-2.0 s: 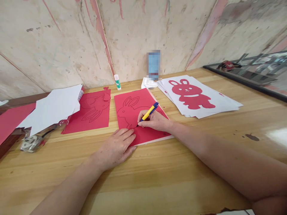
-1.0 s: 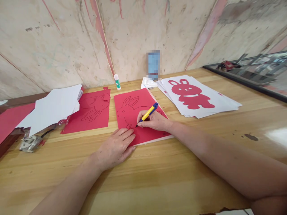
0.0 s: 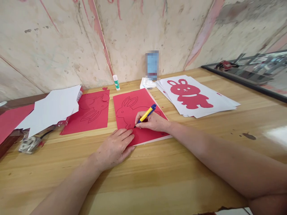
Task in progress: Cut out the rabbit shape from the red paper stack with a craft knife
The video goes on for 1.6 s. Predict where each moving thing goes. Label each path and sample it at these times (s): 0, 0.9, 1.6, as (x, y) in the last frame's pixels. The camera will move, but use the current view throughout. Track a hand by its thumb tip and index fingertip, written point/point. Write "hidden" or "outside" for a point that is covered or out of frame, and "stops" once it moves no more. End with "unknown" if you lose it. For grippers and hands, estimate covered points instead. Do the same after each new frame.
left hand: (133, 146)/(136, 138) (123, 132)/(124, 129) (122, 133)/(125, 129)

